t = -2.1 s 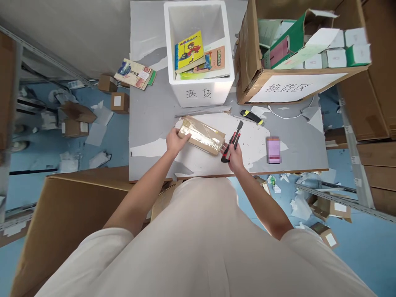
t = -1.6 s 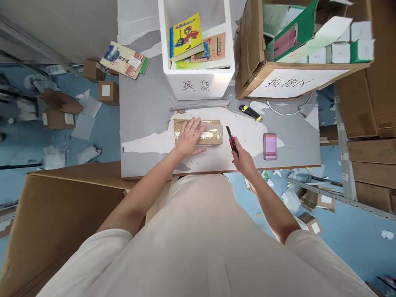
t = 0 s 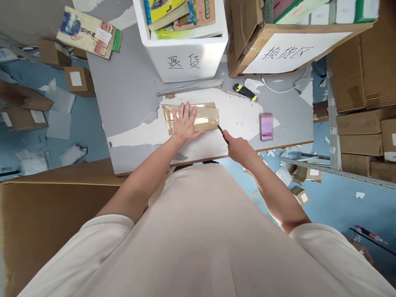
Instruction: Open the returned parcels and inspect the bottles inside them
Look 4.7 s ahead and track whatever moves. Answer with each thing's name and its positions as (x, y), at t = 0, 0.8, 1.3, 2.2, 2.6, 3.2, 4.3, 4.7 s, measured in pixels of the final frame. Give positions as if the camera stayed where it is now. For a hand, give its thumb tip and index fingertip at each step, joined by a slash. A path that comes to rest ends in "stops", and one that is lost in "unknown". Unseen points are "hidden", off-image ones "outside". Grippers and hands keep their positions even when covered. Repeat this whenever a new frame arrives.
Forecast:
red and black utility knife: (223, 135) (234, 118) (210, 92) (315, 137) (225, 113) (218, 117) (228, 130) (231, 122)
strip of packing tape: hidden hidden (201, 94) (240, 118) stops
right hand: (230, 150)/(226, 134) (228, 125)/(233, 111) (209, 102)/(211, 98) (302, 132)/(321, 119) (230, 121)/(226, 108) (230, 130)/(223, 117) (235, 140)/(229, 126) (223, 130)/(229, 124)

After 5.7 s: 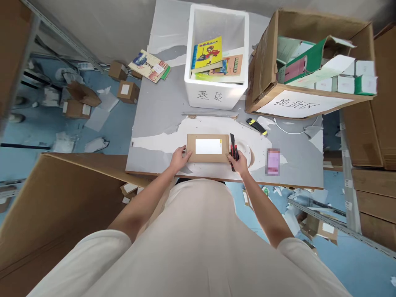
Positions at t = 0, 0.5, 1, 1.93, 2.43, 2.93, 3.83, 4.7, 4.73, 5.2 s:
small brown cardboard parcel: (208, 148) (212, 150) (212, 150) (212, 150) (229, 136) (228, 124) (228, 122) (226, 124) (226, 124) (223, 123)
red and black utility knife: (234, 151) (241, 166) (236, 156) (238, 154) (243, 142) (245, 139) (234, 130) (226, 131) (226, 131) (218, 128)
strip of packing tape: (246, 151) (247, 147) (262, 155) (265, 153) (265, 102) (212, 57) (267, 80) (265, 109) (264, 112) (253, 116)
left hand: (189, 153)/(186, 146) (237, 144)/(234, 136) (239, 144)/(241, 146) (243, 144)/(244, 144) (237, 119)/(234, 116) (226, 101)/(229, 97) (231, 106)/(228, 110) (222, 109)/(224, 110) (221, 110)/(224, 110) (218, 107)/(221, 108)
right hand: (229, 155)/(233, 155) (242, 176)/(244, 165) (239, 169)/(235, 155) (242, 168)/(238, 155) (256, 155)/(244, 142) (247, 139)/(253, 127) (232, 134)/(237, 123) (223, 130)/(233, 118) (222, 130)/(232, 118) (216, 132)/(224, 119)

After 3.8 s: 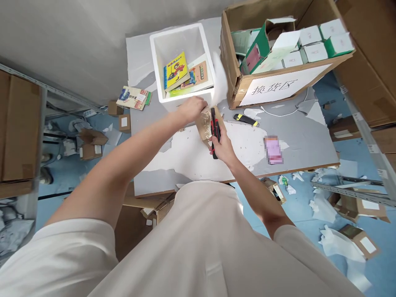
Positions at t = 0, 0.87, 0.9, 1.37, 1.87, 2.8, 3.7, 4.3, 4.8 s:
small brown cardboard parcel: (209, 125) (209, 128) (209, 128) (207, 127) (202, 121) (202, 121) (200, 121) (197, 124) (198, 130)
red and black utility knife: (215, 132) (208, 135) (207, 135) (200, 135) (197, 137) (207, 136) (204, 136) (217, 123) (224, 135)
strip of packing tape: (219, 80) (232, 105) (232, 108) (224, 113) (193, 65) (148, 140) (179, 156) (169, 150) (169, 150)
left hand: (204, 111)/(204, 115) (198, 116)/(201, 116) (198, 117)/(201, 116) (194, 116)/(198, 115) (199, 94)/(201, 98) (161, 159)/(144, 149) (174, 150)/(168, 139) (200, 128)/(191, 121) (192, 135)/(176, 129)
right hand: (213, 137)/(216, 125) (203, 136)/(211, 121) (203, 136)/(211, 121) (198, 139)/(204, 124) (197, 145)/(200, 129) (204, 141)/(205, 125) (205, 143)/(205, 128) (211, 129)/(215, 126) (218, 138)/(222, 136)

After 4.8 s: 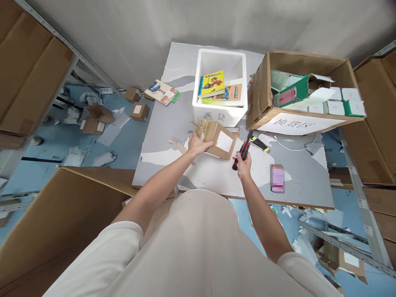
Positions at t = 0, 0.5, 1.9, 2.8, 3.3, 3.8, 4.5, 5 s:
small brown cardboard parcel: (217, 139) (220, 162) (221, 163) (223, 167) (222, 167) (223, 164) (223, 159) (223, 159)
red and black utility knife: (243, 151) (249, 163) (215, 164) (234, 169) (261, 179) (256, 173) (248, 165) (247, 164)
left hand: (213, 143)/(199, 133) (204, 156)/(205, 158) (210, 174)/(213, 173) (211, 175)/(213, 174) (210, 175)/(212, 173) (220, 178)/(219, 153) (222, 173)/(219, 151) (222, 172)/(219, 151)
right hand: (237, 152)/(239, 152) (243, 168)/(245, 166) (222, 168)/(208, 163) (241, 173)/(228, 168) (274, 183)/(254, 175) (259, 185)/(260, 169) (252, 176)/(251, 163) (253, 173)/(249, 161)

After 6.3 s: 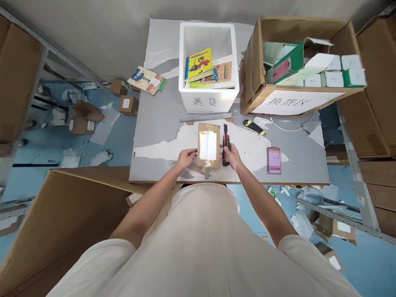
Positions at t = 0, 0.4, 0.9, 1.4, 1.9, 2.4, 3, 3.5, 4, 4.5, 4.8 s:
red and black utility knife: (226, 145) (227, 170) (234, 137) (236, 151) (234, 152) (239, 153) (239, 167) (239, 151) (240, 162) stops
left hand: (195, 153)/(198, 150) (202, 130)/(204, 122) (186, 153)/(183, 154) (203, 158)/(197, 134) (203, 158)/(197, 136) (203, 158)/(198, 137) (204, 157)/(197, 136) (205, 162)/(203, 150) (210, 168)/(205, 153) (197, 162)/(192, 139) (186, 157)/(184, 136)
right hand: (224, 146)/(225, 145) (229, 167)/(224, 167) (233, 136)/(233, 137) (235, 153)/(237, 142) (234, 153)/(236, 143) (237, 154)/(233, 142) (243, 173)/(239, 162) (238, 160)/(242, 153) (214, 139)/(210, 132) (212, 144)/(206, 141) (216, 157)/(210, 155)

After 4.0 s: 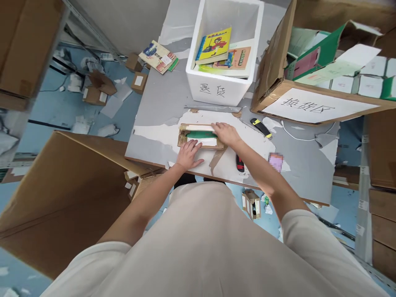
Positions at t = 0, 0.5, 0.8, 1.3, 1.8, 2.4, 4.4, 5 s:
small brown cardboard parcel: (201, 137) (202, 132) (200, 133) (200, 133) (199, 136) (199, 133) (196, 115) (194, 117)
green and white bottle box: (200, 134) (200, 134) (200, 134) (200, 134) (200, 134) (197, 132) (194, 158) (193, 156)
left hand: (202, 160)/(201, 144) (190, 152)/(190, 126) (180, 144)/(183, 121) (196, 141)/(196, 139) (187, 151)/(184, 120) (187, 151)/(184, 117) (185, 143)/(185, 122) (195, 156)/(196, 138)
right hand: (213, 131)/(211, 123) (210, 135)/(204, 131) (210, 150)/(205, 147) (210, 141)/(210, 140) (220, 146)/(223, 135) (212, 141)/(216, 131) (199, 164)/(200, 155) (199, 156)/(200, 150)

